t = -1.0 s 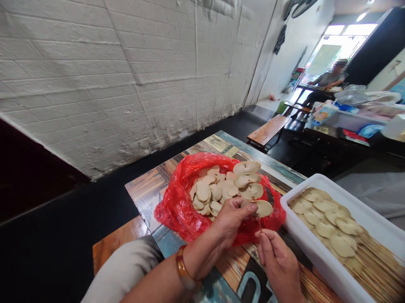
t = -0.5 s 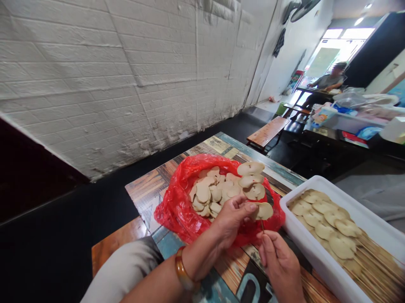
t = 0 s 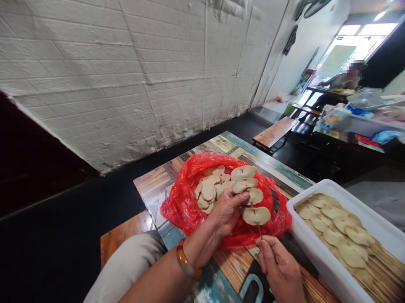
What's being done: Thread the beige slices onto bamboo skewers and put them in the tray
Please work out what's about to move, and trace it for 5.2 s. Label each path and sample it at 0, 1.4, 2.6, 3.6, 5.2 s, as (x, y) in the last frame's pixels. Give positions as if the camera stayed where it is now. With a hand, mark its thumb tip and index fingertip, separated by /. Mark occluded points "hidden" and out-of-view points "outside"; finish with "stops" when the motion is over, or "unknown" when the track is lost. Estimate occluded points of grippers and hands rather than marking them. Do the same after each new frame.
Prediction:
skewer loaded with beige slices: (252, 198) (255, 200) (250, 203) (248, 203) (241, 207)
left hand: (251, 195)/(253, 187) (255, 198)/(256, 188) (243, 187)/(245, 181) (245, 190)/(241, 176) (231, 180)/(226, 174)

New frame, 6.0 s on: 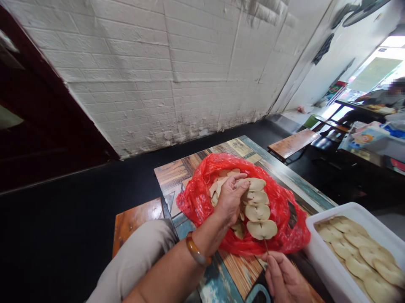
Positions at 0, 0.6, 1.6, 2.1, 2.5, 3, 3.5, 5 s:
skewer loaded with beige slices: (258, 212) (270, 207) (383, 239) (402, 256) hidden hidden hidden hidden
left hand: (251, 182)/(246, 176) (265, 191)/(265, 192) (258, 182)/(275, 190) (257, 182)/(271, 190) (257, 183)/(270, 190) (258, 187)/(272, 195) (260, 193)/(275, 202) (266, 248)/(261, 250)
right hand: (268, 258)/(262, 264) (275, 250)/(268, 256) outside outside unknown

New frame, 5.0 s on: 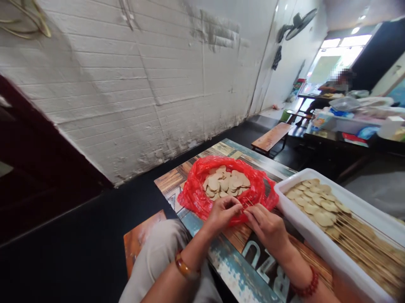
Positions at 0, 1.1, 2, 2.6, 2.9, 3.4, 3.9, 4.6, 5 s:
bamboo skewer: (248, 214) (242, 227) (262, 211) (258, 217) (257, 213) (255, 209) (254, 208) (257, 205) (253, 201)
small oval beige slice: hidden hidden hidden hidden (238, 179) (238, 176) (243, 183) (249, 181) (245, 179)
left hand: (244, 207)/(242, 211) (224, 200)/(222, 206) (234, 185)/(234, 186) (239, 184)/(240, 182) (238, 182)/(240, 177) (243, 181)/(241, 170) (244, 178)/(240, 178) (248, 180)/(250, 183) (246, 179)/(247, 180)
right hand: (249, 214)/(246, 215) (239, 224)/(235, 225) (261, 204)/(253, 205) (257, 204)/(251, 211) (255, 204)/(250, 211) (252, 205)/(248, 211) (252, 204)/(246, 207) (253, 202)/(249, 198) (252, 203)/(247, 200)

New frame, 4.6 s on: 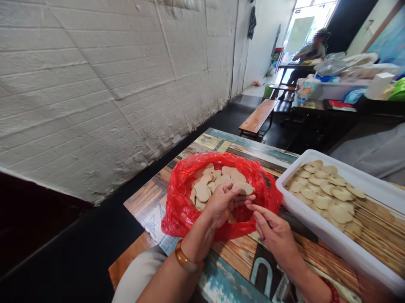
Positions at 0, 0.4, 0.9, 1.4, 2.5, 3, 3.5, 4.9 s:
left hand: (243, 188)/(246, 189) (240, 186)/(242, 185) (244, 190)/(241, 184) (244, 191)/(243, 186) (246, 191)/(243, 183) (246, 194)/(244, 184) (248, 196)/(246, 183) (244, 192)/(242, 184)

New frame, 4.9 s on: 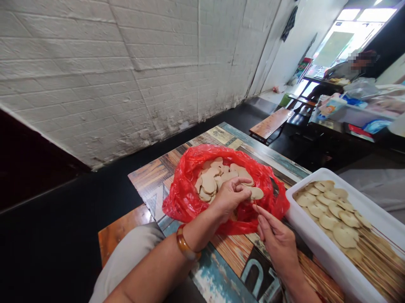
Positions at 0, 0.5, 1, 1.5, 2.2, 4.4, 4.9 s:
left hand: (256, 192)/(253, 184) (256, 195)/(256, 185) (257, 191)/(256, 185) (258, 192)/(256, 197) (257, 194)/(256, 198) (253, 188)/(254, 196) (259, 194)/(262, 202)

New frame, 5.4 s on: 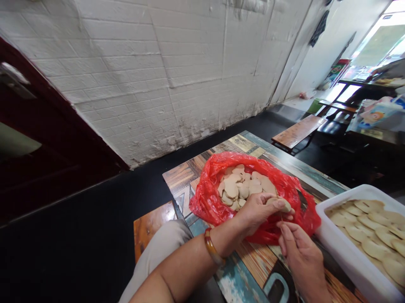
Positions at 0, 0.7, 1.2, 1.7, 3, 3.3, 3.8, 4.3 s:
bamboo skewer: (283, 227) (288, 229) (287, 230) (287, 230) (277, 221) (276, 223) stops
small oval beige slice: (282, 205) (282, 207) (281, 207) (280, 209) (273, 207) (273, 209) (269, 209) (269, 208)
larger beige slice: hidden hidden (231, 188) (230, 188) (262, 181) (262, 184) stops
left hand: (287, 202)/(288, 205) (232, 186)/(237, 183) (227, 183)/(233, 180) (226, 179)/(229, 180) (262, 183)/(260, 177) (265, 188)/(263, 182) stops

